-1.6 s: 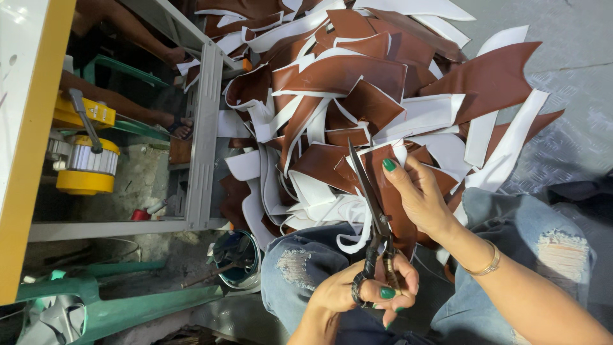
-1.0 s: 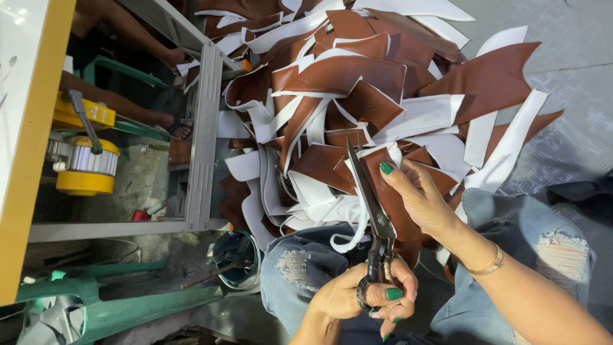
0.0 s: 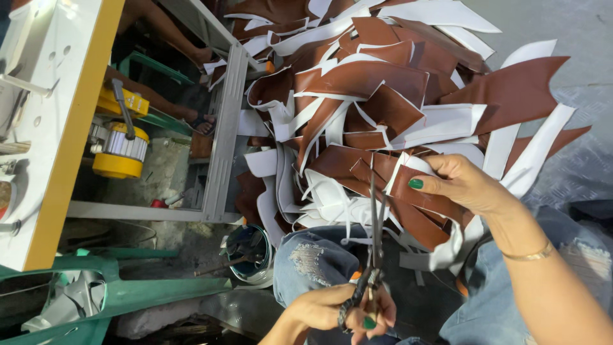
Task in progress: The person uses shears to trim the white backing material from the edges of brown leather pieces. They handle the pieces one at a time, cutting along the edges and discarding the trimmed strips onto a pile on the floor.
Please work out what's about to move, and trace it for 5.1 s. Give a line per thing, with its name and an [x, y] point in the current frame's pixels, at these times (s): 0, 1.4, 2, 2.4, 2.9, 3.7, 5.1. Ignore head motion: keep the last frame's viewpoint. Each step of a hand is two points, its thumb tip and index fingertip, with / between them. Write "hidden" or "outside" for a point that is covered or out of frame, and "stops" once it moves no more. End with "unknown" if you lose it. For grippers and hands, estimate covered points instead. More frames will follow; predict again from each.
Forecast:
large metal shears: [375, 259] [394, 264] [372, 242] [344, 180] [350, 172] [417, 244] [423, 241]
long brown leather piece with white backing: [421, 196] [433, 227] [431, 225] [410, 221] [427, 156] [433, 157] [444, 154]
left hand: [363, 326]/[387, 324] outside [382, 293]/[393, 293] [377, 203]/[386, 208] [406, 182]/[406, 180] [424, 308]/[434, 293] [430, 292]/[438, 272]
right hand: [418, 185]/[407, 182] [421, 229]/[412, 223] [419, 232]/[403, 221] [402, 216]/[396, 195] [445, 140]/[436, 132] [436, 145]/[428, 145] [448, 140]/[443, 127]

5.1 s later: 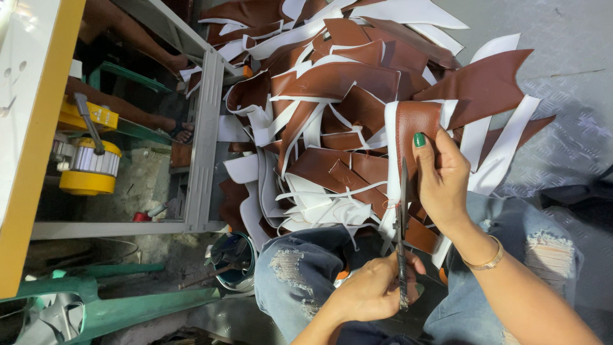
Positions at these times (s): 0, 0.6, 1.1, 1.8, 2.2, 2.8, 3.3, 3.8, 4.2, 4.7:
large metal shears: [400, 240] [401, 241] [385, 226] [375, 222] [390, 251] [402, 252] [398, 250] [394, 238] [392, 237] [380, 226]
long brown leather piece with white backing: [414, 153] [410, 154] [386, 172] [382, 181] [410, 183] [411, 159] [408, 169] [399, 176] [396, 174] [400, 191]
left hand: [408, 291]/[416, 269] [411, 310]/[427, 307] [391, 298]/[417, 288] [385, 284]/[401, 286] [390, 324]/[407, 320] [411, 319]/[421, 311] [404, 319]/[424, 306] [399, 307]/[414, 307] [398, 304]/[412, 307] [384, 292]/[403, 289]
right hand: [417, 139]/[412, 126] [416, 141]/[408, 126] [391, 165]/[386, 169] [381, 172]/[376, 167] [434, 118]/[398, 124] [421, 136]/[415, 116] [419, 140]/[421, 116] [408, 148]/[405, 126] [404, 149]/[402, 126] [412, 140]/[377, 149]

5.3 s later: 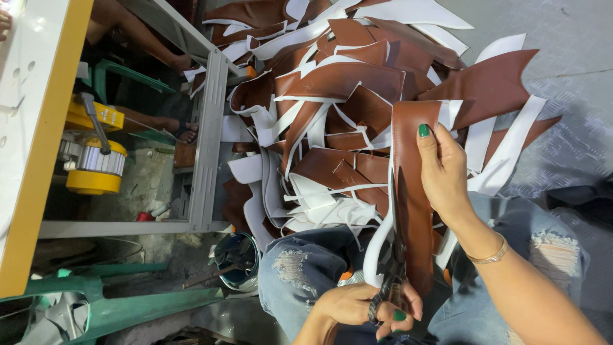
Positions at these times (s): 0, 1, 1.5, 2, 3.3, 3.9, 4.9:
large metal shears: [396, 257] [392, 242] [389, 233] [393, 257] [396, 248] [401, 253] [395, 241]
long brown leather piece with white backing: [413, 182] [404, 191] [402, 191] [415, 179] [422, 166] [421, 171] [410, 173]
left hand: [398, 320]/[410, 318] [395, 307]/[409, 309] [393, 296]/[408, 300] [404, 317]/[414, 312] [400, 304]/[403, 284] [405, 315]/[417, 311] [404, 300]/[416, 303]
right hand: [422, 131]/[410, 133] [403, 146]/[401, 159] [403, 151]/[393, 153] [430, 122]/[390, 138] [427, 135]/[419, 124] [424, 138]/[420, 124] [407, 152]/[403, 142]

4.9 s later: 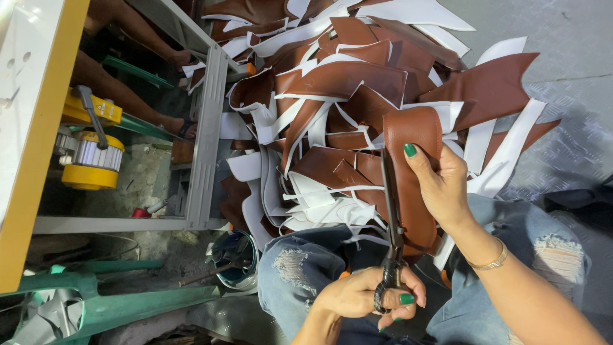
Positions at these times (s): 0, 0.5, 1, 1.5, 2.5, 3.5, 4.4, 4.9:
large metal shears: [396, 240] [380, 233] [398, 228] [401, 232] [401, 235] [442, 193] [358, 130] [390, 163]
long brown leather piece with white backing: [412, 172] [430, 149] [427, 149] [431, 148] [439, 149] [527, 135] [427, 139] [504, 120]
left hand: [404, 298]/[415, 302] [381, 277]/[394, 263] [393, 279]/[386, 265] [401, 288]/[407, 269] [415, 289]/[423, 292] [455, 247]/[454, 240] [394, 151]/[405, 148] [409, 206]/[395, 205]
right hand: [409, 152]/[405, 141] [443, 131]/[439, 111] [440, 132]/[434, 121] [446, 135]/[439, 131] [455, 131]/[452, 116] [553, 147]/[587, 66] [451, 162]/[436, 142] [511, 120]/[502, 104]

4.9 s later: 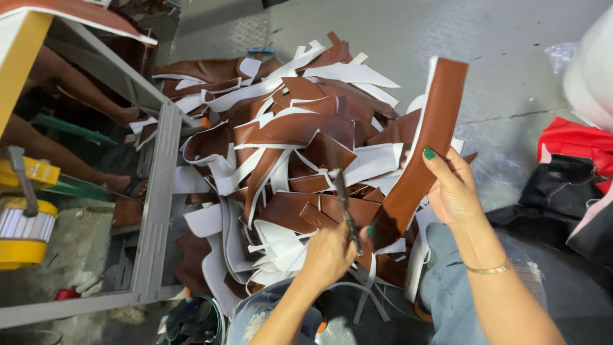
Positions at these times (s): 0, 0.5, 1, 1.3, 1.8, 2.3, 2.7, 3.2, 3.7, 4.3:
large metal shears: [343, 196] [364, 219] [401, 242] [412, 244] [424, 244] [422, 243] [418, 245] [423, 242] stops
long brown leather piece with white backing: [426, 153] [463, 154] [471, 152] [473, 149] [477, 147] [456, 153] [473, 148] [465, 152] stops
left hand: [365, 234]/[353, 235] [389, 245]/[394, 253] [387, 289]/[378, 275] [398, 285]/[391, 270] [416, 292]/[423, 282] [418, 293]/[421, 275] [411, 292]/[399, 277] [416, 287]/[421, 275] [416, 293]/[403, 280] [417, 287]/[428, 278]
right hand: [431, 153]/[423, 142] [491, 138]/[462, 146] [503, 143]/[466, 166] [496, 143]/[464, 154] [503, 147]/[465, 166] [479, 150]/[456, 167] [497, 145]/[469, 156] [485, 149]/[459, 168] [486, 149]/[461, 162] [486, 149]/[458, 166]

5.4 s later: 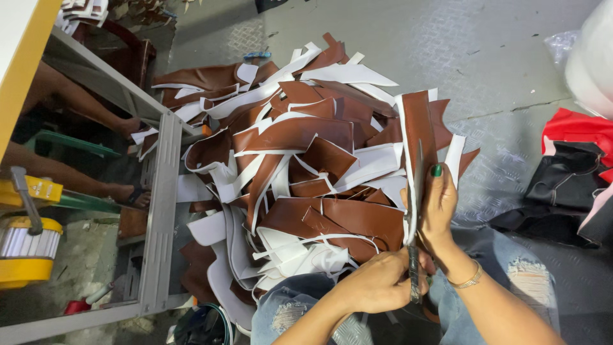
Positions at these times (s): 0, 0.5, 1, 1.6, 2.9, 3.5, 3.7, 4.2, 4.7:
large metal shears: [415, 230] [412, 227] [405, 216] [403, 211] [355, 185] [328, 191] [357, 192] [351, 182] [274, 179]
long brown leather piece with white backing: [421, 163] [418, 161] [404, 166] [406, 166] [386, 174] [462, 150] [459, 151] [402, 156] [472, 134]
left hand: [420, 283]/[425, 272] [423, 282]/[429, 273] [426, 281]/[432, 267] [421, 260]/[433, 251] [380, 236]/[395, 235] [355, 206]/[359, 207] [383, 218]/[389, 203] [382, 194]/[382, 194] [295, 173]/[302, 168]
right hand: [439, 170]/[424, 181] [433, 169]/[417, 182] [421, 172]/[406, 187] [419, 171]/[408, 183] [400, 182]/[389, 185] [490, 130]/[472, 135] [485, 131]/[468, 134] [398, 180]/[388, 164] [469, 135]/[477, 106]

